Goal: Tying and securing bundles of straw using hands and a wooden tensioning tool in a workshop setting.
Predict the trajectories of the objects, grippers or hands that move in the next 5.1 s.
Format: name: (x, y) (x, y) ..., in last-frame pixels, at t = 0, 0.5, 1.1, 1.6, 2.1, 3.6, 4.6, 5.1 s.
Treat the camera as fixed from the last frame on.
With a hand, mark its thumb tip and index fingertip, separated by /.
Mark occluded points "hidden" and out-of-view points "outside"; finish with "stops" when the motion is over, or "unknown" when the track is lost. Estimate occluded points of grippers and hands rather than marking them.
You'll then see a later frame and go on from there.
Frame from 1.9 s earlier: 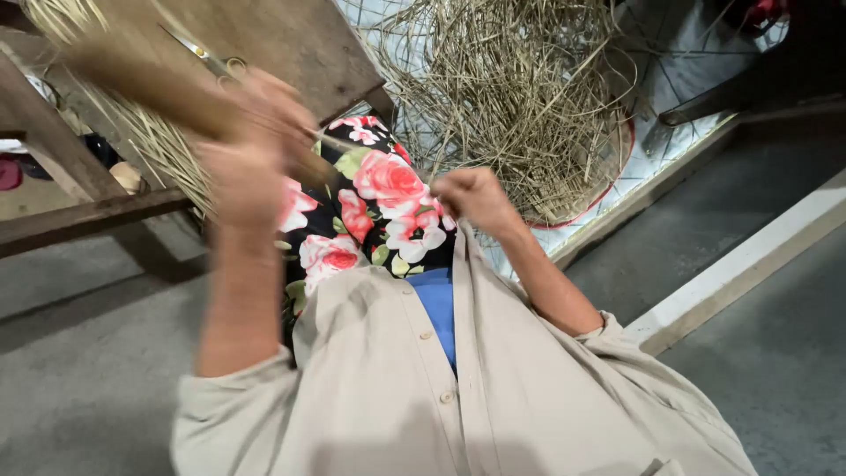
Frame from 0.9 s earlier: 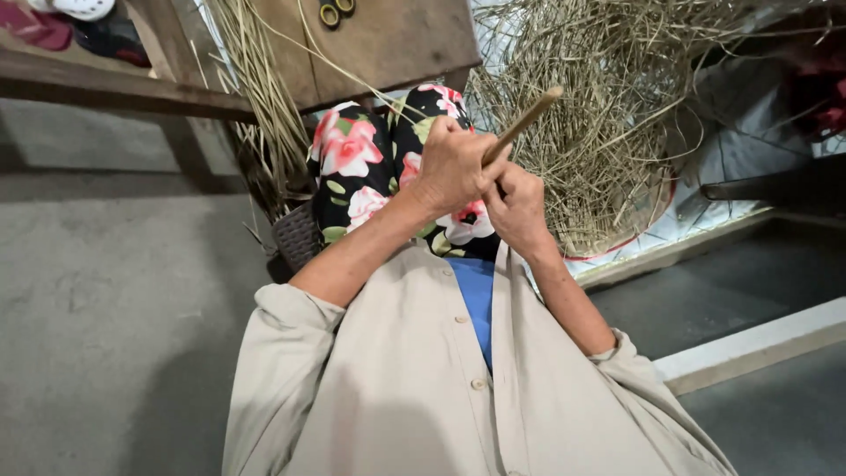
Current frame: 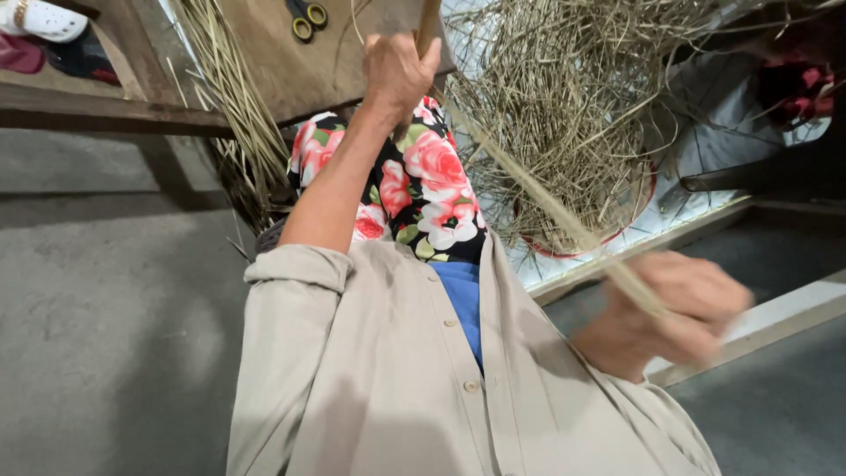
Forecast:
flat wooden stick: (423, 40) (438, 86) (462, 165) (382, 17) hidden hidden hidden (519, 144)
small bunch of straw strands: (529, 185) (570, 165) (396, 106) (434, 137) (447, 153) (509, 94) (454, 146) (410, 108)
left hand: (437, 39)/(415, 69) (363, 27)/(350, 36) (503, 153)/(497, 150) (397, 2)/(376, 28) unknown
right hand: (645, 311)/(633, 317) (790, 297)/(785, 298) (491, 167)/(502, 184) (457, 185)/(466, 214) (503, 225)/(508, 247) (573, 184)/(581, 186) (559, 265)/(568, 293) (530, 196)/(524, 210)

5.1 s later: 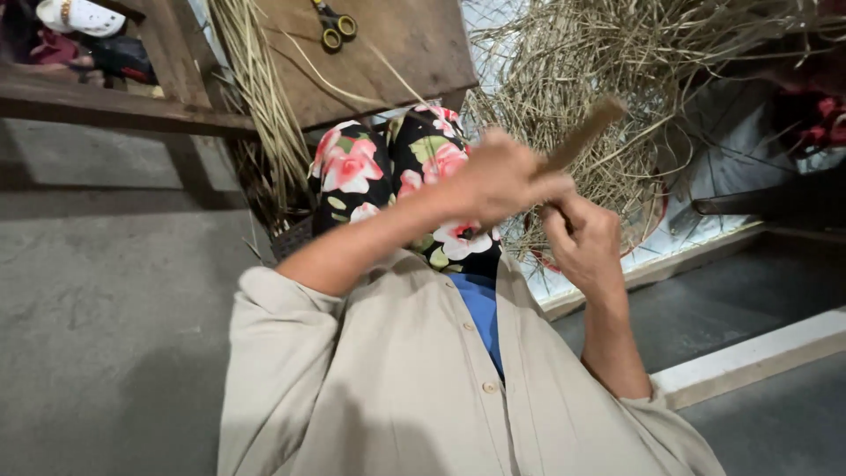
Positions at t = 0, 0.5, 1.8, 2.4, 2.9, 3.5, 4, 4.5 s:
flat wooden stick: (549, 161) (526, 94) (477, 119) (497, 144) (436, 56) (456, 142) (438, 88) hidden
small bunch of straw strands: (443, 122) (513, 169) (415, 109) (432, 123) (464, 154) (488, 177) (478, 165) (441, 168)
left hand: (572, 173)/(519, 187) (538, 99)/(519, 132) (499, 125)/(471, 140) (519, 150)/(489, 165) (445, 56)/(418, 72) (467, 132)/(483, 139) (455, 77)/(446, 95) unknown
right hand: (555, 212)/(548, 225) (534, 244)/(541, 266) (507, 164)/(498, 158) (489, 171)/(484, 188) (510, 215)/(502, 224) (522, 210)/(519, 219) (503, 210)/(496, 218) (505, 234)/(502, 243)

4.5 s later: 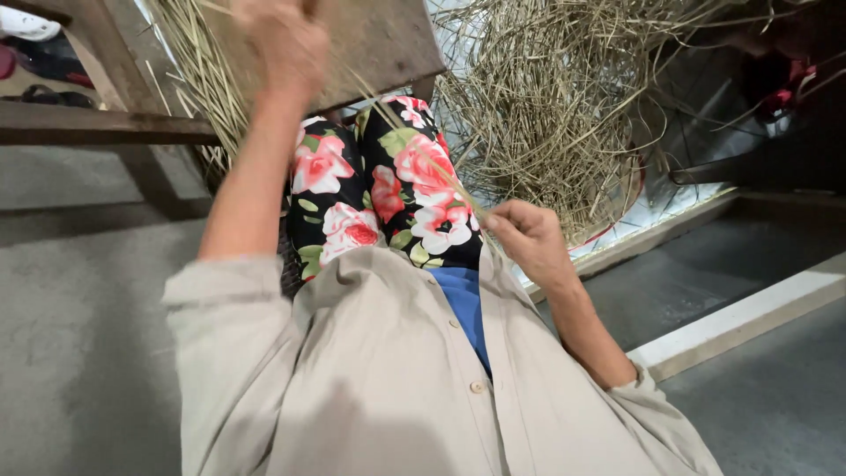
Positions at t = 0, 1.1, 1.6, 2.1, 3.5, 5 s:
flat wooden stick: hidden hidden hidden outside (420, 78) outside
small bunch of straw strands: (416, 152) (422, 148) (407, 137) (415, 140) (460, 145) (475, 169)
right hand: (487, 216)/(486, 226) (523, 233)/(522, 240) (502, 183)/(506, 190) (504, 233)/(500, 236) (566, 177)/(574, 152) (539, 237)/(547, 262)

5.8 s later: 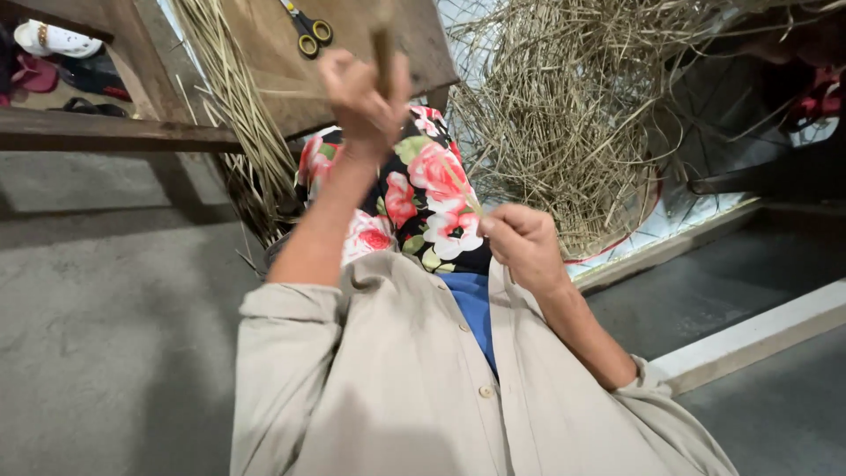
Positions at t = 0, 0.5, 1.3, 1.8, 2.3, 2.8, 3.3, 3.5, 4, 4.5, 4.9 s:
flat wooden stick: (383, 73) (273, 17) (488, 175) (338, 37) (268, 65) (407, 232) (307, 47) (256, 30) (369, 102) (474, 168) (349, 49)
small bunch of straw strands: (449, 178) (425, 169) (405, 159) (426, 171) (504, 166) (453, 203) (408, 171) (398, 185) (425, 165) (400, 152) (434, 176)
left hand: (396, 58)/(388, 88) outside/(270, 17) (489, 176)/(472, 180) (348, 37)/(337, 54) (279, 39)/(276, 83) (464, 214)/(465, 196) (326, 47)/(322, 69) (257, 22)/(253, 62) (328, 83)/(321, 96) (483, 168)/(461, 177) (365, 42)/(342, 72)
right hand: (484, 220)/(483, 236) (511, 256)/(513, 270) (478, 212)/(475, 220) (516, 260)/(516, 270) (568, 227)/(559, 236) (468, 212)/(464, 223) (465, 242)/(462, 249) (484, 267)/(483, 277) (490, 232)/(487, 237) (469, 204)/(466, 210) (501, 241)/(505, 249)

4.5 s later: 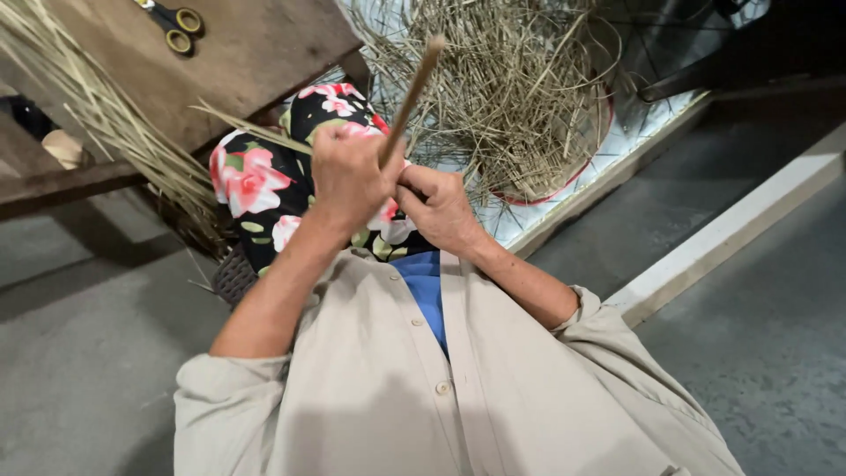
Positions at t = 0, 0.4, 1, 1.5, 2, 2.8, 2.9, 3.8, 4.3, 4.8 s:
flat wooden stick: (390, 145) (218, 40) (303, 128) (315, 141) (120, 8) (332, 173) (317, 171) (144, 24) (142, 112) (258, 127)
small bunch of straw strands: (304, 148) (351, 164) (383, 155) (366, 178) (343, 135) (267, 141) (245, 159) (312, 158) (317, 165) (325, 169)
left hand: (400, 143)/(379, 158) (233, 29)/(221, 69) (310, 132)/(299, 121) (338, 128)/(330, 129) outside/(138, 21) (350, 185)/(334, 187) (336, 187)/(319, 190) (161, 17)/(162, 59) (150, 102)/(187, 114) (279, 114)/(278, 132)
right hand: (396, 185)/(394, 192) (433, 219)/(440, 226) (428, 179)/(426, 185) (386, 185)/(392, 193) (447, 185)/(453, 195) (364, 187)/(352, 185) (359, 186)/(350, 192) (409, 226)/(413, 235) (389, 171)/(392, 179) (347, 179)/(360, 184)

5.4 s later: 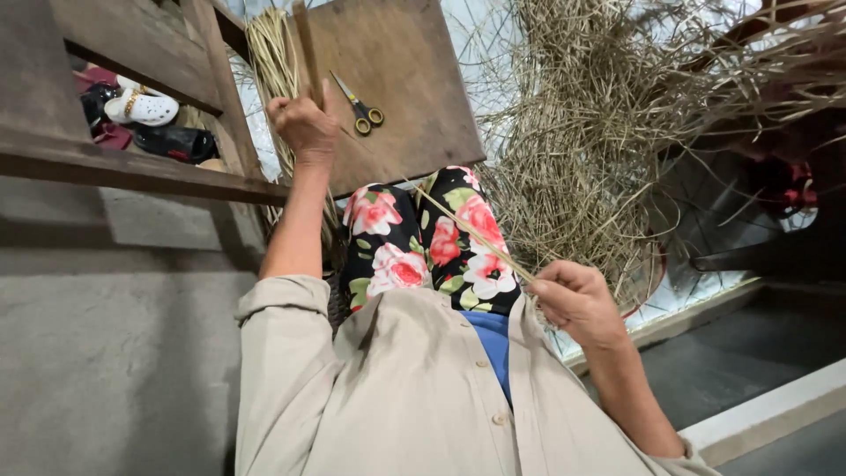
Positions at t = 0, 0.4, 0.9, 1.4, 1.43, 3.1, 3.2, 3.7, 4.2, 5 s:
flat wooden stick: (315, 82) (446, 170) (436, 149) (379, 128) (396, 136) hidden (336, 101) (470, 181) (496, 189) (399, 108)
small bunch of straw strands: (456, 218) (472, 236) (459, 221) (612, 184) (622, 186) (502, 202) (498, 206) (473, 220) (489, 231) (617, 211)
left hand: (327, 80)/(326, 105) (433, 169)/(410, 171) (443, 156)/(431, 174) (381, 143)/(378, 162) (404, 157)/(401, 171) unknown
right hand: (534, 287)/(534, 296) (492, 255)/(494, 262) (492, 256)/(498, 266) (678, 219)/(692, 236) (648, 211)/(662, 224) (539, 243)/(538, 245) (523, 236)/(522, 239) (503, 244)/(499, 243) (503, 259)/(501, 266) (634, 257)/(634, 263)

